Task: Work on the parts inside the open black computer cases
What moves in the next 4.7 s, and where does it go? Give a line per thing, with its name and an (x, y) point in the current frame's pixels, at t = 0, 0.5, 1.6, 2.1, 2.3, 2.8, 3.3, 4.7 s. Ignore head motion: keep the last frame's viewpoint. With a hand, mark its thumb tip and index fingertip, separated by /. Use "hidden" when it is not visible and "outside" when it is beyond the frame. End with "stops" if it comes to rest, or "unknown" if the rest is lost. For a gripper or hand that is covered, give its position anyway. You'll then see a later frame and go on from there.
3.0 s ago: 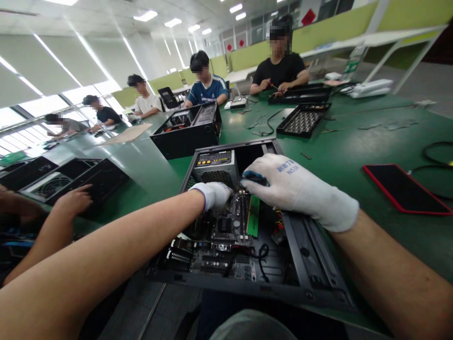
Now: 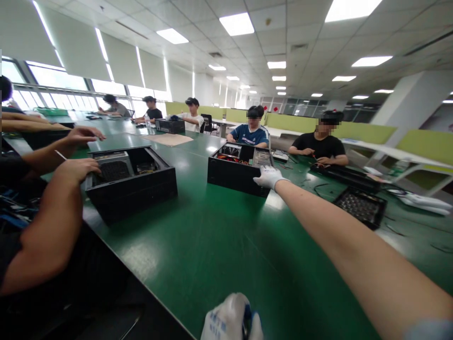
black computer case with blue motherboard and drive bays: (239, 170) (241, 172) (322, 281) outside outside outside stops
red and black graphics card: hidden hidden (306, 314) (306, 314) (306, 314) (306, 314) (305, 325) outside
square black CPU cooler fan: hidden hidden hidden (308, 275) (308, 275) (308, 275) (308, 275) (297, 272)
left hand: (248, 311)/(245, 303) (246, 309)/(244, 301) (302, 311)/(287, 302) outside outside outside outside outside
right hand: (254, 177)/(258, 170) (253, 181)/(257, 174) outside unknown

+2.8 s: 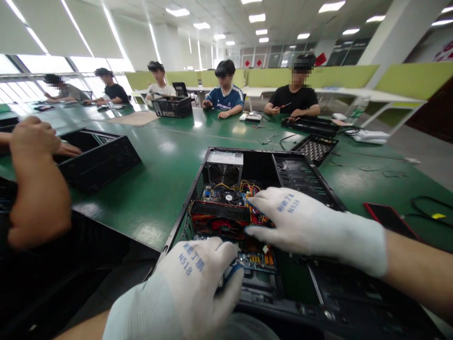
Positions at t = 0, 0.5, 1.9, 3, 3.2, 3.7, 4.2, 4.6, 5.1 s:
red and black graphics card: (220, 217) (219, 222) (238, 274) stops
square black CPU cooler fan: (229, 196) (229, 196) (230, 199) (255, 185) hidden hidden hidden hidden hidden
left hand: (236, 265)/(233, 265) (238, 269)/(235, 270) (240, 271)/(238, 263) (235, 269)/(235, 259) (241, 242)/(238, 232) (240, 214)/(239, 206) (237, 212)/(238, 202) stops
right hand: (248, 229)/(250, 210) (238, 232)/(243, 218) (236, 214)/(238, 199) (258, 192)/(261, 184) (255, 193)/(260, 184) (252, 191)/(258, 182) stops

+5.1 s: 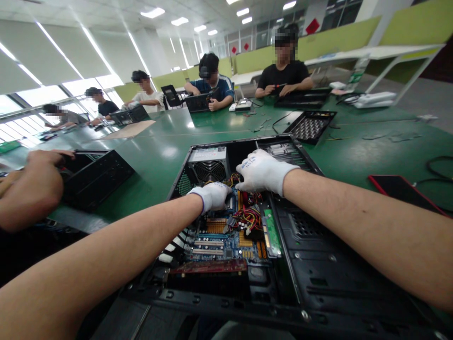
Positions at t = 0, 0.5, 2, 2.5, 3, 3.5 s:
right hand: (235, 187)/(242, 175) (235, 187)/(242, 176) (306, 203)/(307, 168) (321, 207)/(320, 180) (325, 205)/(321, 181) (329, 202)/(330, 177)

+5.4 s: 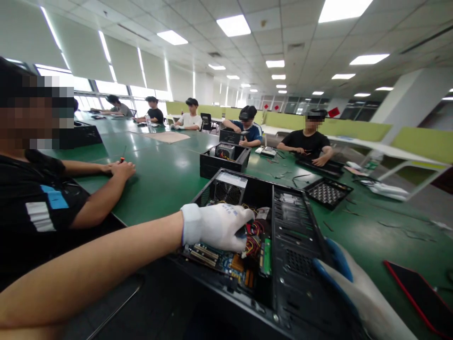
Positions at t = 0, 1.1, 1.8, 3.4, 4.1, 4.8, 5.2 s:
black computer case with dark motherboard and purple port: (224, 160) (222, 159) (223, 164) (291, 266) stops
bundle of red, yellow and black power cables: hidden hidden hidden (286, 233) (271, 228) (291, 220) (292, 210)
left hand: (245, 245)/(249, 226) (207, 247)/(210, 251) (205, 248)/(208, 250) (272, 290)/(269, 294) stops

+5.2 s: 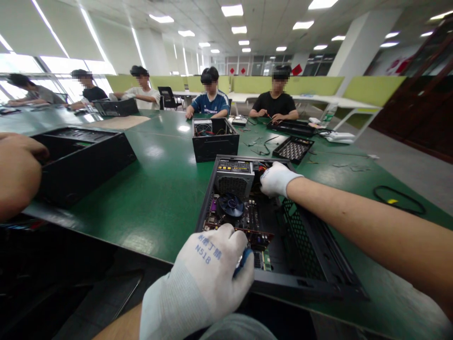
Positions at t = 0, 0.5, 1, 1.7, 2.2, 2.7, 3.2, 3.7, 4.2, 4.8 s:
black computer case with dark motherboard and purple port: (262, 225) (261, 225) (263, 223) (265, 222) (260, 230) (260, 230) (260, 230) (260, 230) (260, 230) (246, 224)
round black CPU cooler fan with blue label: (231, 205) (229, 206) (235, 202) (269, 193) (278, 195) (280, 194) (277, 194) (274, 193) (271, 195) (270, 201)
left hand: (245, 251)/(243, 257) (245, 250)/(242, 258) (244, 250)/(239, 259) (240, 250)/(241, 256) (244, 216)/(244, 207) (231, 215)/(238, 204) (234, 213)/(238, 208) (236, 213)/(239, 207) (236, 219)/(241, 209) (257, 204)/(249, 202)
right hand: (265, 190)/(266, 190) (233, 211)/(245, 203) (237, 221)/(238, 195) (258, 193)/(261, 191) (266, 190)/(264, 188) (266, 194)/(265, 192) (265, 195)/(265, 192) (265, 195)/(265, 192) (265, 195)/(266, 194) (297, 212)/(303, 182)

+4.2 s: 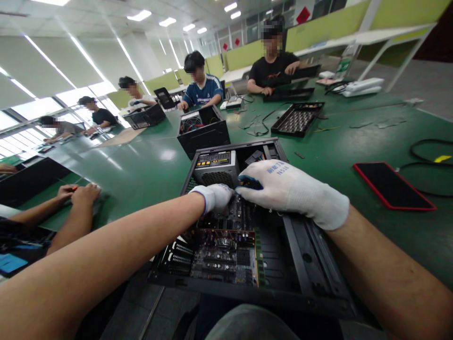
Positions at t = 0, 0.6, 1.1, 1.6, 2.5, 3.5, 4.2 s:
black computer case with dark motherboard and purple port: (242, 229) (225, 223) (188, 212) (122, 201) (78, 186) stops
black computer case with green motherboard: (203, 130) (203, 130) (203, 130) (203, 130) (202, 135) (215, 211) (223, 222)
round CPU cooler fan with teal blades: hidden hidden hidden hidden hidden (186, 210) (205, 207)
left hand: (227, 214)/(233, 202) (235, 199)/(230, 196) (191, 271)/(181, 273) (167, 237)/(174, 233) (176, 229)/(178, 232) (191, 254)/(192, 253) (195, 261)/(191, 269)
right hand: (236, 190)/(244, 186) (276, 203)/(287, 164) (215, 185)/(226, 159) (135, 172)/(141, 165) (200, 142)/(202, 134) (214, 285)/(221, 276) (216, 219)/(221, 207)

